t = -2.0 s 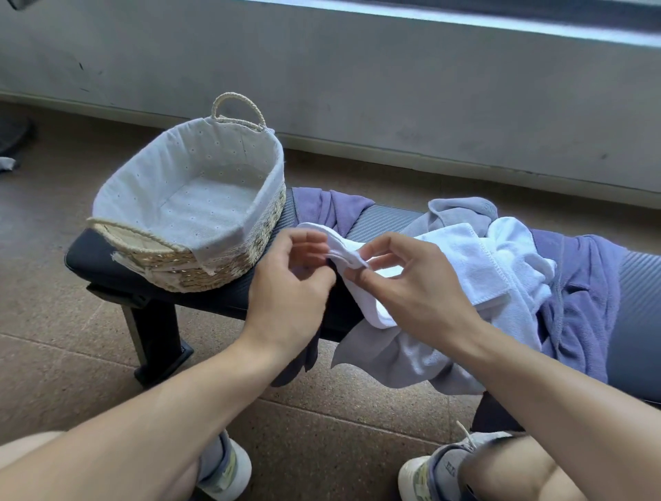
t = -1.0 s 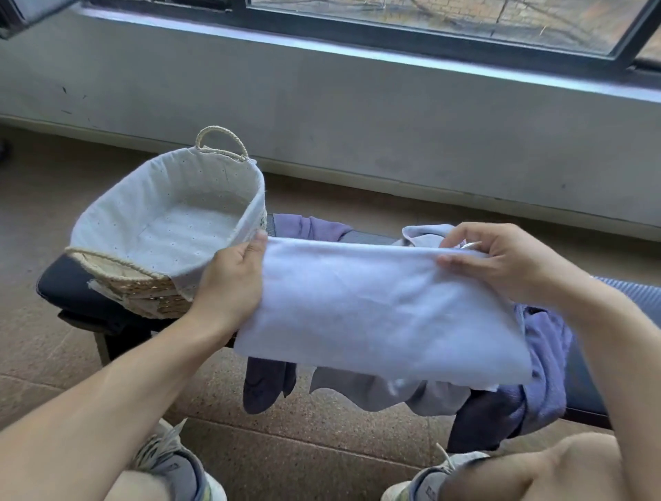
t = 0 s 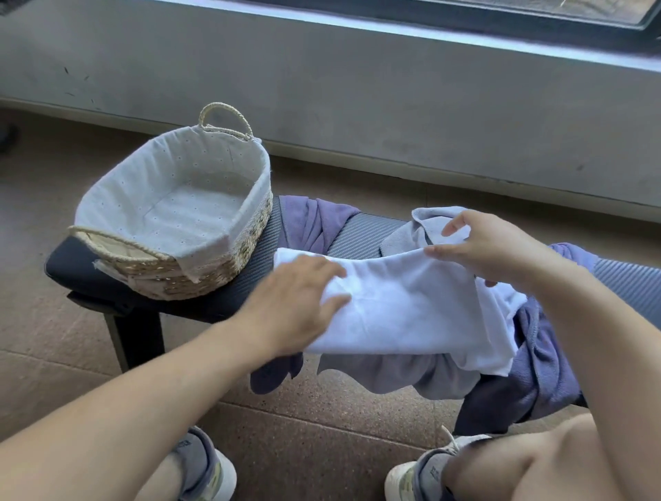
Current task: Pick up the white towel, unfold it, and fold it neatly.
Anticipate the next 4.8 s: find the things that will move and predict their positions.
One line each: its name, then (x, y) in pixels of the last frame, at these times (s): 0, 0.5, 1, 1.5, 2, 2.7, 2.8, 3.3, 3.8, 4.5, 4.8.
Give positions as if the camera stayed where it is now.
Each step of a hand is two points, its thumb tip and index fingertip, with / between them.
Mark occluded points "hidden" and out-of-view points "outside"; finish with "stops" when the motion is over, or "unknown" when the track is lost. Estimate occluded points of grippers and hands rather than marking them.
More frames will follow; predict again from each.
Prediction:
white towel: (380, 305) (375, 298) (325, 308) (313, 304) (312, 295) (326, 302) (320, 302) (314, 298) (324, 301) (337, 293) (334, 277)
left hand: (350, 291)/(344, 271) (368, 315)/(359, 265) (270, 258)/(283, 263) (271, 256)/(274, 256) (293, 292)/(298, 247) (307, 278)/(318, 247) (318, 285)/(316, 252) (313, 288)/(295, 247) (308, 289)/(289, 245) (336, 253)/(329, 248) (328, 246)/(321, 238)
right hand: (426, 248)/(443, 236) (415, 227)/(415, 211) (310, 241)/(318, 216) (316, 240)/(307, 215) (298, 299)/(327, 248) (331, 275)/(335, 237) (324, 282)/(331, 245) (319, 293)/(325, 253) (341, 281)/(373, 284) (351, 270)/(355, 241) (365, 280)/(369, 250)

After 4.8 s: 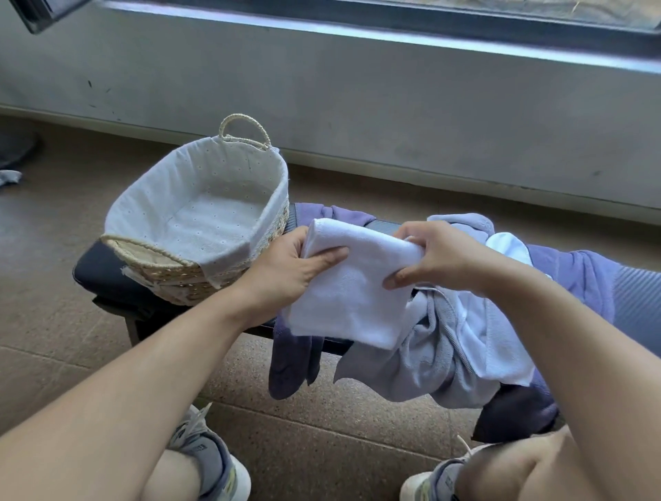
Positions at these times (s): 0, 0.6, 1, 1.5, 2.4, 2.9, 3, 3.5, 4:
white towel: (353, 284) (352, 281) (357, 294) (358, 308) (362, 298) (364, 271) (366, 266) (360, 272) (340, 282)
left hand: (348, 254)/(339, 246) (298, 269)/(313, 248) (316, 299)/(318, 266) (338, 318)/(335, 276) (354, 326)/(350, 281) (349, 302)/(351, 285) (354, 304)/(355, 285) (383, 283)/(345, 271) (343, 280)/(331, 237)
right hand: (384, 288)/(388, 257) (386, 274)/(386, 249) (390, 313)/(395, 278) (378, 316)/(374, 265) (382, 328)/(376, 285) (397, 276)/(391, 247) (398, 263)/(387, 239) (361, 230)/(367, 228) (349, 268)/(344, 271)

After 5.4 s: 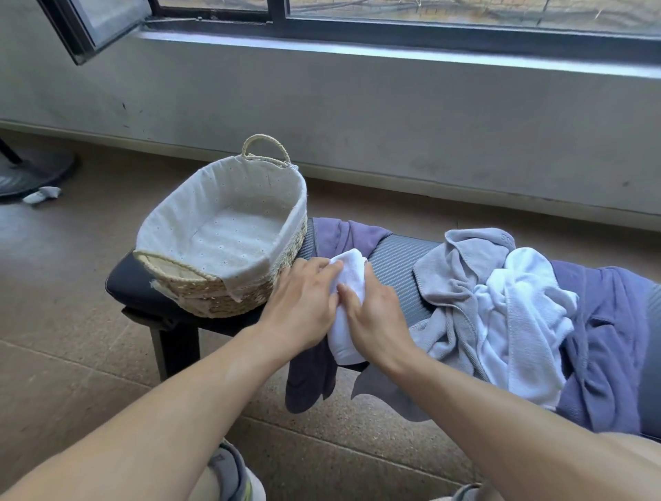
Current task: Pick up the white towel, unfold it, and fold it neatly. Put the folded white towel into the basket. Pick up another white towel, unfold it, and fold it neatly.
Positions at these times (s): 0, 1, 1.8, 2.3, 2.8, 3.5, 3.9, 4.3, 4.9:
white towel: (345, 305) (254, 190) (214, 257) (217, 254) (215, 253) stops
white towel: (522, 320) (522, 320) (522, 320) (522, 320) (522, 320) (522, 320) (522, 320) (546, 331) (508, 296)
left hand: (336, 288)/(338, 258) (165, 204)/(159, 171) (158, 226)/(172, 217) (166, 229)/(172, 206) (228, 214)/(217, 179) (321, 304)/(316, 293) (398, 308)/(396, 271) (429, 304)/(430, 270) (417, 267)/(419, 259)
right hand: (343, 281)/(352, 272) (277, 167)/(265, 143) (201, 246)/(219, 249) (214, 249)/(210, 236) (254, 222)/(253, 188) (368, 290)/(367, 259) (445, 299)/(454, 277) (521, 297)/(511, 297) (422, 259)/(431, 236)

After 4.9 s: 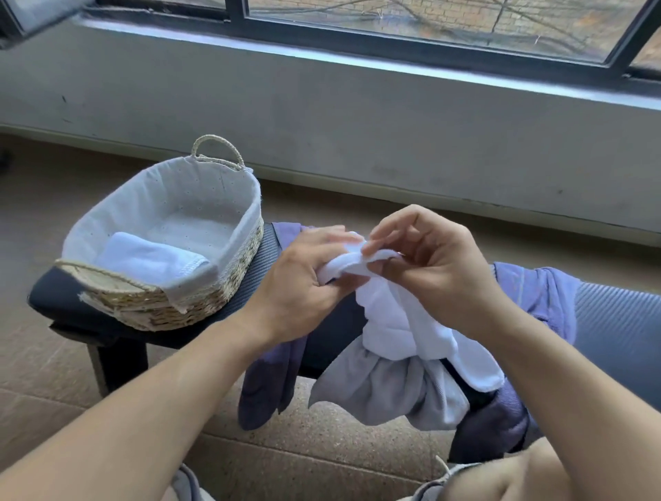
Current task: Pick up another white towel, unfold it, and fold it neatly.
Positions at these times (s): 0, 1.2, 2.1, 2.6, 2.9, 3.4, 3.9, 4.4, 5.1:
white towel: (403, 310) (355, 291) (352, 295) (358, 296) (347, 303) (328, 299) (352, 299) (337, 300) (348, 299)
left hand: (366, 273)/(368, 264) (313, 240)/(313, 264) (317, 251)/(303, 266) (303, 288)/(288, 247) (268, 290)/(271, 271) (297, 307)/(324, 231) (336, 328)/(346, 231) (308, 243)/(298, 243) (340, 266)/(340, 279)
right hand: (369, 264)/(376, 242) (361, 238)/(370, 268) (399, 267)/(386, 262) (425, 250)/(406, 250) (367, 277)/(359, 270) (337, 302)/(333, 276) (350, 265)/(355, 270) (334, 294)/(342, 290) (340, 267)/(340, 264)

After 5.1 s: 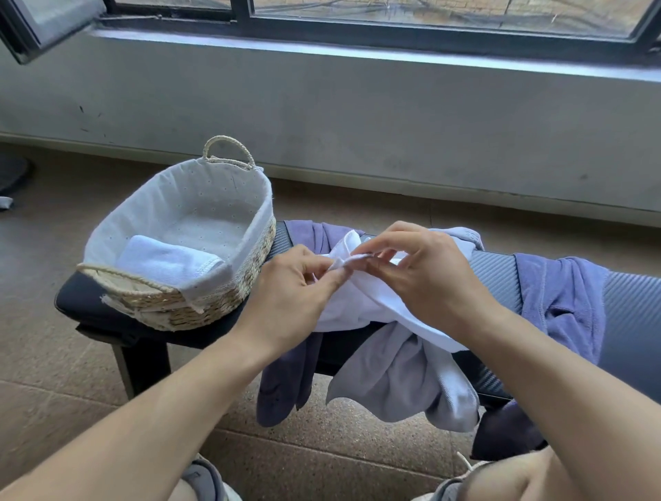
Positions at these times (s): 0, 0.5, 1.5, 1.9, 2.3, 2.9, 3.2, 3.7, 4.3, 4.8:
white towel: (364, 295) (370, 301) (380, 304) (381, 309) (392, 308) (369, 326) (368, 319) (364, 280) (359, 286) (381, 389)
left hand: (354, 262)/(354, 275) (343, 259)/(351, 258) (341, 260)/(350, 268) (352, 265)/(356, 275) (349, 308)/(343, 306) (331, 365)/(330, 359) (348, 344)/(336, 347) (268, 245)/(266, 249) (216, 195)/(219, 195) (165, 225)/(189, 215)
right hand: (354, 263)/(355, 260) (351, 270)/(359, 265) (354, 265)/(361, 265) (351, 265)/(358, 266) (393, 249)/(382, 247) (347, 267)/(346, 258) (341, 261)/(347, 267) (472, 234)/(441, 235) (507, 253)/(505, 253) (603, 241)/(580, 234)

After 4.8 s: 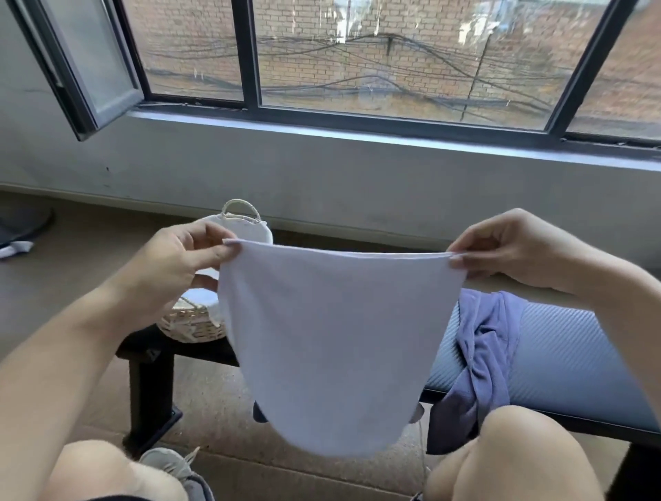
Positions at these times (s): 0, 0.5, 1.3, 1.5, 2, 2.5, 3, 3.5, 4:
white towel: (336, 341) (341, 325) (354, 256) (350, 313) (352, 328) (348, 332) stops
left hand: (242, 250)/(239, 249) (259, 257)/(254, 256) (273, 285)/(274, 281) (260, 356)/(265, 352) (291, 351)/(292, 347) (302, 299)/(286, 295) (303, 316)/(287, 326) (284, 336)/(273, 349) (282, 342)/(269, 346)
right hand: (450, 265)/(446, 263) (421, 253)/(421, 263) (446, 273)/(450, 273) (434, 368)/(442, 360) (421, 343)/(418, 339) (337, 295)/(336, 278) (314, 267)/(310, 262) (300, 262)/(304, 264) (292, 269)/(296, 265)

